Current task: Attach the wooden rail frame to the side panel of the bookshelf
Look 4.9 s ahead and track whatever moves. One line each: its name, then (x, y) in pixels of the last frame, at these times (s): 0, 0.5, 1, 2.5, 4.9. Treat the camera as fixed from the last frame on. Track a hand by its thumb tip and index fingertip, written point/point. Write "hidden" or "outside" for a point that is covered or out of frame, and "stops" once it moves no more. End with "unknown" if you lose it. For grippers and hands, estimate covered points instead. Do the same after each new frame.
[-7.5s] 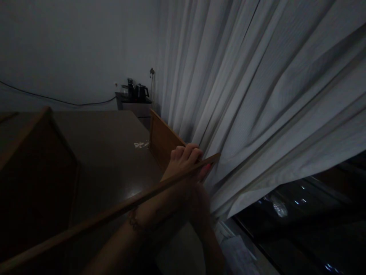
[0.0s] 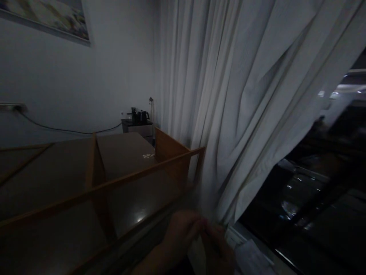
wooden rail frame: (100, 189) (100, 189) (114, 185) (134, 188) (121, 189)
wooden side panel: (172, 155) (172, 155) (168, 149) (166, 147) (163, 145)
small hex key: hidden (200, 212) hidden hidden (196, 188)
left hand: (203, 219)/(199, 235) (199, 200)/(196, 220) (200, 166)/(194, 165) (194, 152)/(186, 149) (187, 161)/(187, 156)
right hand: (201, 233)/(200, 226) (200, 219)/(198, 218) (206, 200)/(205, 200) (189, 193)/(188, 196) (186, 193)/(185, 190)

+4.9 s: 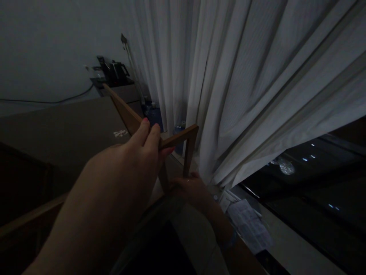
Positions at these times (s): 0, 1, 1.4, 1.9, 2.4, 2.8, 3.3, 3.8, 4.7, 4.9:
wooden rail frame: (57, 204) (54, 204) (51, 207) (47, 207) (48, 209) (51, 207) (53, 205) (53, 205) (49, 207) (47, 208)
wooden side panel: (129, 118) (126, 120) (125, 119) (122, 120) stops
left hand: (154, 163)/(159, 146) (150, 155)/(157, 140) (153, 155)/(159, 140) (155, 153)/(158, 140) (153, 153)/(156, 138) (158, 151)/(156, 139) (162, 152)/(156, 137) stops
right hand: (172, 191)/(170, 184) (172, 191)/(170, 177) (186, 193)/(183, 190) (188, 199)/(188, 202) (186, 201)/(180, 202) (183, 200)/(177, 200) (178, 208)/(173, 203) (179, 205)/(168, 207) (185, 201)/(177, 208) (181, 200)/(175, 203)

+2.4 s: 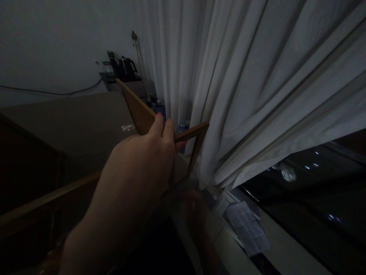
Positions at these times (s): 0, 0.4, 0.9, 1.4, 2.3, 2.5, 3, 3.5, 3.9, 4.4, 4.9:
wooden rail frame: (77, 186) (79, 185) (81, 184) (81, 184) (78, 185) (77, 186) (76, 186) (74, 189) (70, 190) (55, 198) (9, 215)
wooden side panel: (141, 113) (140, 113) (140, 113) (140, 113) (140, 114) (140, 114) (139, 114) (139, 114) (137, 115) (134, 116) (124, 120)
left hand: (167, 145)/(169, 133) (172, 144)/(169, 133) (175, 145)/(169, 132) (174, 144)/(169, 132) (173, 145)/(168, 133) (174, 145)/(168, 133) (176, 145)/(169, 135) (176, 145)/(169, 131) (178, 144)/(169, 131) (181, 144)/(170, 135) (182, 144)/(169, 136)
right hand: (190, 196)/(184, 197) (187, 195)/(181, 195) (181, 202)/(177, 197) (182, 200)/(172, 201) (189, 196)/(180, 202) (185, 195)/(179, 197) (181, 198)/(176, 200) (184, 196)/(180, 199) (185, 200)/(178, 200) (189, 195)/(185, 193) (183, 201)/(179, 195)

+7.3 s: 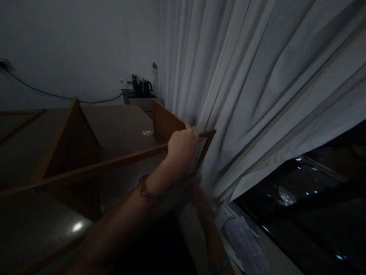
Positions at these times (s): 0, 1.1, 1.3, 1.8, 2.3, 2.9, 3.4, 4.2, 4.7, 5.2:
right hand: (193, 187)/(189, 188) (197, 187)/(193, 184) (192, 188)/(189, 186) (193, 188)/(186, 186) (191, 189)/(192, 180) (191, 190)/(191, 179) (198, 187)/(195, 177) (196, 190)/(191, 187) stops

